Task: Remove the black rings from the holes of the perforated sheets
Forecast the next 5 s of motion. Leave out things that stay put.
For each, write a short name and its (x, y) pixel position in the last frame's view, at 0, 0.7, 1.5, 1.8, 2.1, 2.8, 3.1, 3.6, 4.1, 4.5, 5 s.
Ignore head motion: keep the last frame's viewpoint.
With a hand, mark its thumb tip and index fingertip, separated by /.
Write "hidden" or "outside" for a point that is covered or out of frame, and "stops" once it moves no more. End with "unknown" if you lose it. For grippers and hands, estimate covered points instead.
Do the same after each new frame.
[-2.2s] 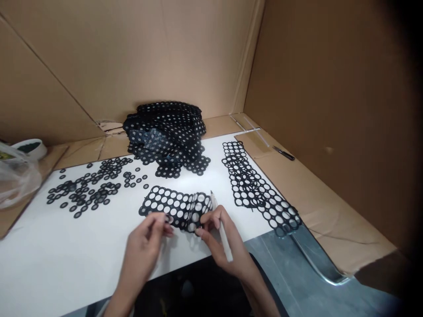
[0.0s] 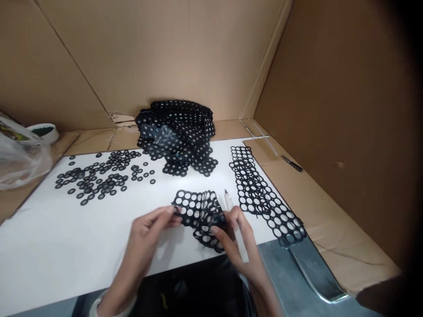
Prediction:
white craft knife: (236, 225) (242, 232) (239, 238) (238, 233) (240, 232) (250, 248) (243, 244) (216, 208) (237, 225) (249, 203) (193, 203)
black perforated sheet, mostly emptied: (202, 216) (206, 220) (209, 224) (208, 222) (211, 221) (213, 223) (203, 221) (187, 197) (202, 208) (192, 211) (183, 218)
small black ring: (174, 210) (143, 201) stops
small black ring: hidden hidden (203, 232) (170, 202) (144, 198) stops
small black ring: hidden hidden hidden hidden hidden hidden hidden (151, 195) (129, 196) stops
left hand: (172, 207)/(176, 209) (214, 235)/(212, 227) (204, 231)/(210, 244) (170, 201)/(173, 203) (151, 200)/(147, 186) (213, 242)/(220, 237) (211, 245)/(212, 237) (148, 194)/(151, 197) (173, 212)/(181, 232) (182, 210)/(182, 224) (161, 207)/(143, 204)
right hand: (218, 224)/(234, 229) (229, 228)/(236, 231) (219, 232)/(235, 239) (221, 226)/(236, 234) (229, 232)/(236, 232) (230, 245)/(243, 246) (221, 241)/(237, 243) (197, 205)/(212, 208) (210, 221)/(223, 218) (222, 211)/(246, 204) (174, 219)/(180, 204)

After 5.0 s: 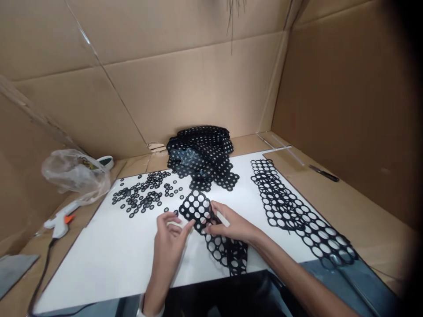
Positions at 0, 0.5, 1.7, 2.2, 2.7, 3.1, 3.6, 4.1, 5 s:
white craft knife: (220, 217) (220, 222) (221, 221) (222, 220) (224, 213) (224, 213) (225, 217) (228, 213) (229, 214)
black perforated sheet, mostly emptied: (213, 231) (219, 242) (222, 239) (222, 240) (223, 237) (222, 237) (223, 241) (224, 236) (224, 240)
small black ring: hidden (199, 226) (161, 211) stops
small black ring: hidden hidden hidden (192, 222) (172, 207) hidden hidden hidden hidden
left hand: (192, 220)/(177, 218) (196, 235)/(202, 225) (198, 228)/(198, 219) (189, 219)/(193, 227) (171, 213)/(168, 203) (201, 227)/(203, 216) (199, 225)/(201, 228) (168, 209)/(168, 205) (206, 229)/(203, 221)
right hand: (205, 231)/(209, 218) (204, 229)/(205, 222) (211, 227)/(207, 217) (212, 227)/(208, 218) (208, 224)/(220, 212) (206, 221)/(218, 212) (205, 228)/(208, 217) (208, 217)/(211, 205) (208, 222)/(212, 207)

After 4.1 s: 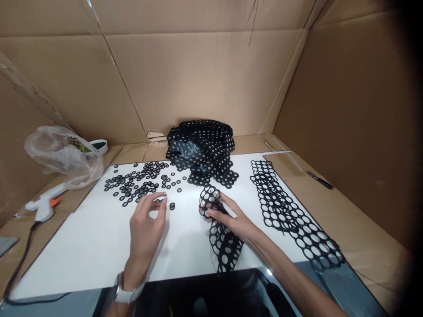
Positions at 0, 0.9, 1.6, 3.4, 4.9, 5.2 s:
white craft knife: (227, 209) (228, 210) (225, 209) hidden (292, 141) (275, 149)
black perforated sheet full of rings: hidden hidden hidden (231, 177) (225, 198) (207, 187)
small black ring: hidden (202, 217) (173, 205) hidden hidden hidden
left hand: (166, 200)/(166, 196) (205, 223)/(201, 215) (170, 204)/(168, 200) (249, 157)/(243, 151) (213, 221)/(212, 198) (181, 202)/(179, 196)
right hand: (208, 211)/(211, 200) (207, 217)/(211, 201) (206, 213)/(217, 207) unknown

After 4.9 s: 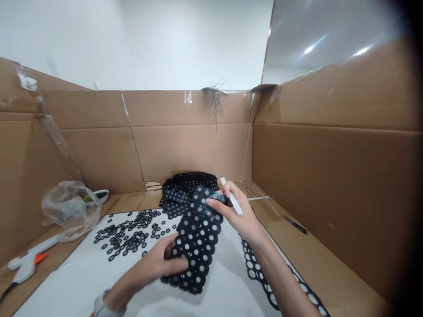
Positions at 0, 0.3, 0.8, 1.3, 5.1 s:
white craft knife: (232, 196) (235, 200) (225, 217) (224, 219) (227, 220)
black perforated sheet full of rings: (197, 240) (189, 232) (186, 228) stops
left hand: (189, 262)/(192, 243) (166, 249)/(166, 243) (157, 230)/(151, 231) (156, 228)/(152, 228) (152, 231)/(148, 229)
right hand: (208, 197)/(228, 197) (219, 203)/(233, 201) (214, 219)/(223, 218) (215, 222)/(224, 218) (216, 225)/(222, 223)

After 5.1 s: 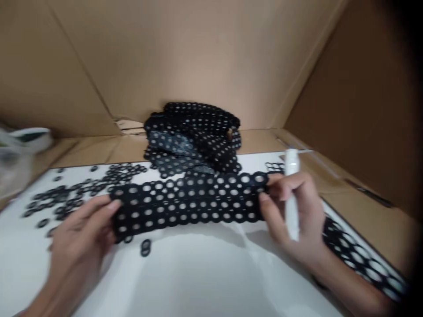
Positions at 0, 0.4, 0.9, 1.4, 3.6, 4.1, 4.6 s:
white craft knife: (291, 194) (276, 184) (274, 182) (298, 184) (334, 195) (332, 187) (331, 180)
black perforated sheet full of rings: (190, 203) (198, 204) (200, 206) (204, 207) (187, 206) (215, 207) (201, 194)
left hand: (115, 208)/(110, 203) (119, 212)/(124, 215) (119, 215)/(126, 216) (117, 218)/(127, 205) unknown
right hand: (255, 199)/(279, 199) (254, 186)/(267, 185) (254, 186)/(265, 183) (266, 184)/(288, 181) (296, 191)/(323, 194) unknown

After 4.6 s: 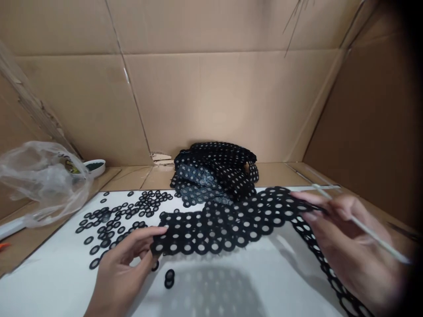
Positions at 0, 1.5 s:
white craft knife: (360, 225) (276, 272)
black perforated sheet full of rings: (228, 226) (235, 299)
left hand: (163, 243)/(161, 233) (178, 272)/(178, 271)
right hand: (303, 212)/(337, 221) (246, 259)/(244, 271)

